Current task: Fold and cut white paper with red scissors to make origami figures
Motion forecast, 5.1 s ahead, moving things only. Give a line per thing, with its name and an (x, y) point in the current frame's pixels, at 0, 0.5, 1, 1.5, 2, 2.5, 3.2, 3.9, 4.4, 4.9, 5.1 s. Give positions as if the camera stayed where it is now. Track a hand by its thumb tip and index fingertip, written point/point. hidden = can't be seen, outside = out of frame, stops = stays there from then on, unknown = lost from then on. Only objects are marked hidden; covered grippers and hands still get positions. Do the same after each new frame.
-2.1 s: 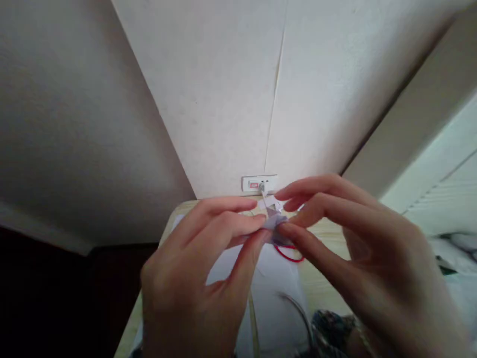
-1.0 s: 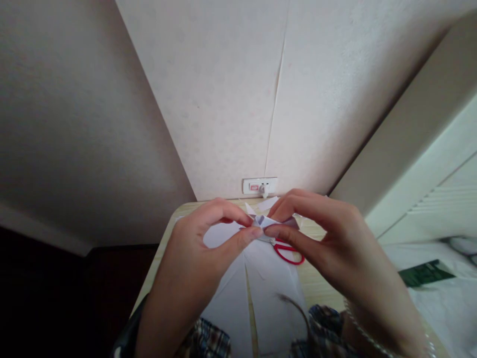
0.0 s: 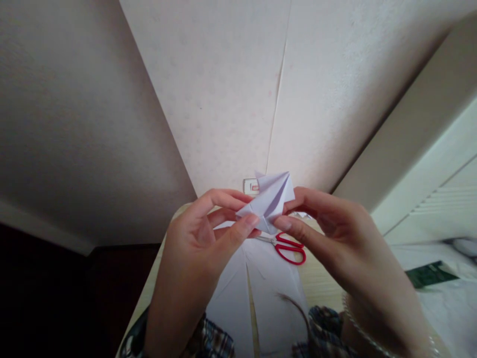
white folded paper origami figure: (268, 201) (272, 200) (269, 197) (271, 200) (267, 200) (259, 207) (259, 206) (260, 195) (264, 192) (255, 193) (246, 196)
left hand: (256, 211)/(253, 219) (257, 213)/(254, 221) (253, 216)/(256, 226) (251, 216)/(257, 222) (249, 221)/(252, 232) (251, 219)/(247, 229) (252, 216)/(249, 224) (245, 210)/(250, 216) (250, 214)/(257, 219) (257, 214)/(254, 217) (255, 213)/(252, 217)
right hand: (268, 217)/(272, 223) (260, 217)/(273, 229) (270, 213)/(286, 224) (271, 213)/(286, 225) (269, 214)/(286, 227) (265, 217)/(273, 220) (262, 208)/(276, 224) (271, 202)/(282, 217) (274, 200)/(284, 219) (267, 205)/(278, 224) (262, 210)/(268, 220)

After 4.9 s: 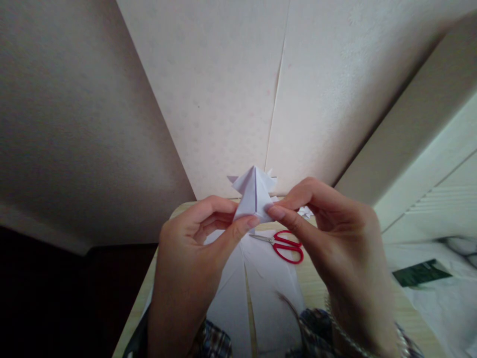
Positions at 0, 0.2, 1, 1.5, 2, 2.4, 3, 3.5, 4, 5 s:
white folded paper origami figure: (253, 193) (244, 195) (247, 194) (246, 196) (246, 193) (245, 194) (246, 193) (246, 196) (245, 195) (240, 188)
left hand: (255, 213)/(252, 216) (253, 212)/(250, 217) (254, 214)/(252, 213) (254, 208)/(248, 217) (257, 206)/(255, 210) (250, 195)/(254, 190) (245, 196)/(245, 189) (243, 200)/(240, 188) (249, 204)/(243, 190) (241, 196)/(233, 189)
right hand: (266, 205)/(277, 223) (261, 210)/(266, 219) (257, 220)/(266, 228) (254, 231)/(262, 231) (252, 219)/(252, 208) (265, 214)/(258, 213) (265, 215)/(255, 211) (262, 218)/(254, 220) (262, 219)/(254, 223) (265, 213)/(268, 221)

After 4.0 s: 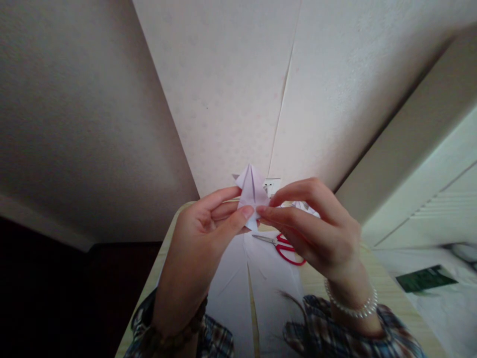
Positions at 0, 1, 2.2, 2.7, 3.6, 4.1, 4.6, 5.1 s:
white folded paper origami figure: (252, 194) (247, 187) (258, 182) (256, 186) (258, 190) (250, 197) (248, 198) (247, 200)
left hand: (256, 202)/(249, 189) (248, 195)/(240, 188) (258, 203)/(255, 206) (255, 207)/(253, 202) (262, 205)/(260, 206) (257, 207)/(259, 216) (256, 203)/(258, 211) (255, 207)/(261, 208)
right hand: (268, 217)/(260, 221) (271, 211)/(274, 219) (273, 204)/(282, 215) (271, 205)/(274, 217) (259, 209)/(274, 226) (263, 216)/(274, 204) (266, 220)/(258, 219) (273, 218)/(260, 224)

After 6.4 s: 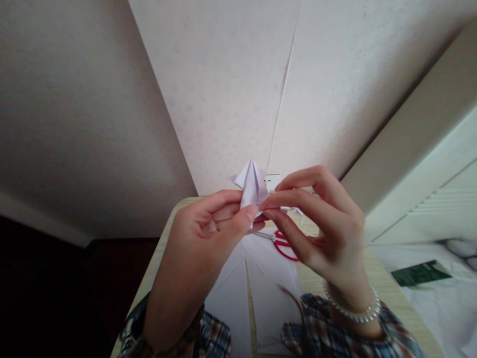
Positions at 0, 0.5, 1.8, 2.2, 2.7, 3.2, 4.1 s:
white folded paper origami figure: (253, 190) (252, 190) (267, 225) (262, 264) (260, 300) (262, 281) (259, 265)
left hand: (264, 204)/(269, 196) (268, 212)/(268, 199) (279, 226)/(274, 206) (266, 260)/(264, 256) unknown
right hand: (269, 207)/(263, 207) (265, 207)/(262, 213) (279, 216)/(276, 223) (267, 258)/(270, 259) (260, 288)/(255, 271) unknown

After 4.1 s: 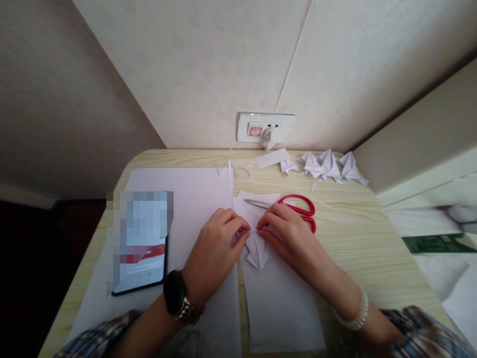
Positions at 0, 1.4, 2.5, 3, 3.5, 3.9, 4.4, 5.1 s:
white folded paper origami figure: (256, 249) (257, 251) (259, 251) (258, 249) (258, 248) (259, 251) (261, 254) (261, 222)
left hand: (245, 232)/(249, 235) (242, 254)/(253, 238) (240, 257)/(251, 239) (238, 259)/(250, 238) (236, 258)/(249, 237) (234, 254)/(249, 234) (244, 245)/(255, 227) (263, 235)/(254, 215)
right hand: (261, 229)/(259, 231) (277, 247)/(261, 239) (273, 249)/(259, 238) (277, 250)/(258, 234) (279, 249)/(260, 233) (280, 247)/(261, 232) (267, 235)/(263, 236) (273, 217)/(278, 223)

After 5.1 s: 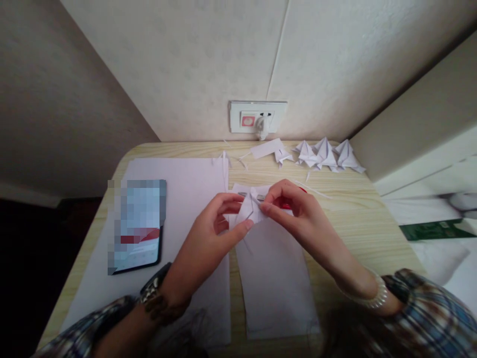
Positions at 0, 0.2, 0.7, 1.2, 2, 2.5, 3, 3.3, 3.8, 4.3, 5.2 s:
white folded paper origami figure: (250, 208) (243, 209) (238, 214) (239, 217) (241, 219) (238, 219) (239, 217) (239, 217) (239, 219) (242, 215) (240, 219)
left hand: (252, 219)/(244, 202) (248, 214)/(242, 208) (242, 219)/(237, 196) (243, 216)/(239, 202) (246, 222)/(241, 204) (247, 222)/(241, 203) (247, 226)/(240, 201) stops
right hand: (262, 203)/(267, 208) (257, 206)/(262, 210) (247, 227)/(248, 229) (244, 231)/(253, 235) (262, 222)/(253, 229) (252, 234)/(249, 231) (251, 230)/(251, 231) (252, 230)/(252, 232) (250, 232)/(249, 231) (250, 231)/(249, 230) (245, 232)/(253, 238)

